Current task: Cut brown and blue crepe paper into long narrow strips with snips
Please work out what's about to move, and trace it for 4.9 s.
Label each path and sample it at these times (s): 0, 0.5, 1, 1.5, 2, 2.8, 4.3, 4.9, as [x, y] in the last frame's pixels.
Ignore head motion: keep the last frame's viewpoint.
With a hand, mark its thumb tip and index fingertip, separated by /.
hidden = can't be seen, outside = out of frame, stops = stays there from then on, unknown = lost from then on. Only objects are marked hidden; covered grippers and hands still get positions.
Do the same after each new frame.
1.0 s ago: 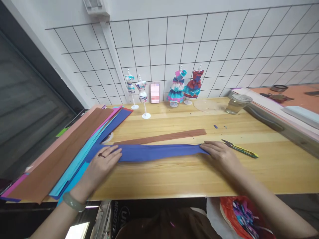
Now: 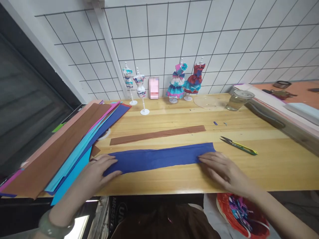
blue crepe paper strip: [159, 158] [161, 157] [159, 156] [160, 156] [158, 154] [157, 149] stops
left hand: [119, 172]/[120, 160] [156, 163]/[158, 160] [144, 172]/[148, 154] [115, 178]/[117, 158] [114, 179]/[115, 159] [128, 165]/[116, 163] [110, 157]/[108, 158] [110, 154]/[108, 156]
right hand: [209, 170]/[198, 161] [170, 165]/[164, 154] [197, 167]/[193, 146] [216, 159]/[200, 148] [207, 151]/[201, 147] [205, 146]/[202, 148] unknown

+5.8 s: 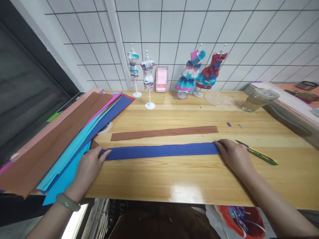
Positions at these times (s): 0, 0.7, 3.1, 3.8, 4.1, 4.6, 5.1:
left hand: [110, 151]/[107, 149] [109, 151]/[103, 139] [179, 178]/[174, 154] [159, 173]/[155, 152] [122, 155]/[122, 144] [101, 147]/[102, 143] [104, 149]/[103, 153]

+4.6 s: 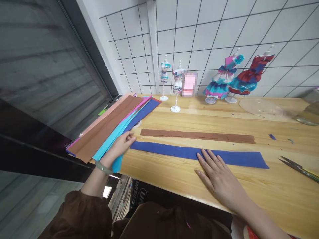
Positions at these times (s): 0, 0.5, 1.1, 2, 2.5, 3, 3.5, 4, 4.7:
left hand: [135, 137]/[135, 135] [136, 139]/[135, 143] [135, 138]/[135, 141] [153, 154]/[155, 144] [160, 167]/[161, 151] [159, 164]/[162, 152] [160, 165]/[161, 150] [160, 164]/[161, 150] [146, 158]/[144, 145]

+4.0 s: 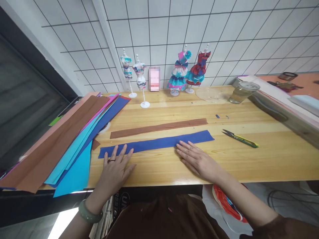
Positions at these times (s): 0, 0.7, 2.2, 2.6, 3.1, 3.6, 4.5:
blue crepe paper strip: [158, 143] [157, 143] [157, 143] [158, 141] [158, 126] [159, 127] [160, 129]
left hand: [134, 164]/[133, 149] [118, 163]/[116, 149] [119, 163]/[115, 149] [104, 157]/[113, 149] [112, 132]/[111, 129] [116, 131]/[113, 128] [117, 134]/[116, 135]
right hand: [184, 160]/[175, 149] [196, 147]/[201, 135] [204, 142]/[203, 138] [208, 136]/[204, 136] [208, 119]/[208, 123] [201, 120]/[203, 120] [207, 122]/[206, 120]

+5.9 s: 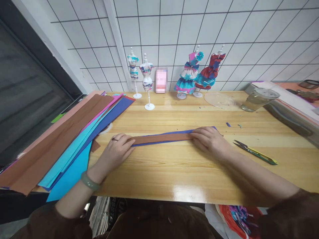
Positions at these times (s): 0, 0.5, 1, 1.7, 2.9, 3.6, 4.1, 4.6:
brown crepe paper strip: [163, 138] [161, 137] [163, 137] [165, 150] [162, 144] [161, 145] [162, 145] [166, 144]
left hand: [132, 148]/[135, 142] [147, 142]/[147, 142] [152, 136]/[151, 138] [142, 152]/[135, 155] [122, 145]/[114, 146] [185, 160]/[177, 139] [183, 158]/[177, 140] [154, 159]/[143, 143]
right hand: [196, 141]/[190, 135] [170, 139]/[167, 138] [178, 135]/[176, 137] [213, 140]/[216, 144] [216, 133]/[212, 129] [216, 131]/[214, 126] [185, 155]/[183, 138] [202, 146]/[208, 136]

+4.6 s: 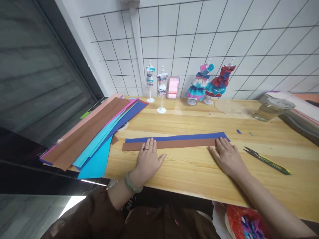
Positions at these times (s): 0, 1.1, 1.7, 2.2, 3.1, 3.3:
brown crepe paper strip: [175, 144] [171, 143] [172, 144] [168, 139] [223, 140] [195, 138]
left hand: [165, 154]/[156, 141] [136, 153]/[126, 140] [146, 146]/[142, 145] [137, 134]/[139, 135] [180, 118]/[183, 123] [190, 132]/[198, 139]
right hand: [210, 149]/[217, 140] [222, 138]/[219, 137] [210, 140]/[206, 141] [201, 145]/[200, 147] [227, 147]/[221, 141] [198, 144]/[195, 138]

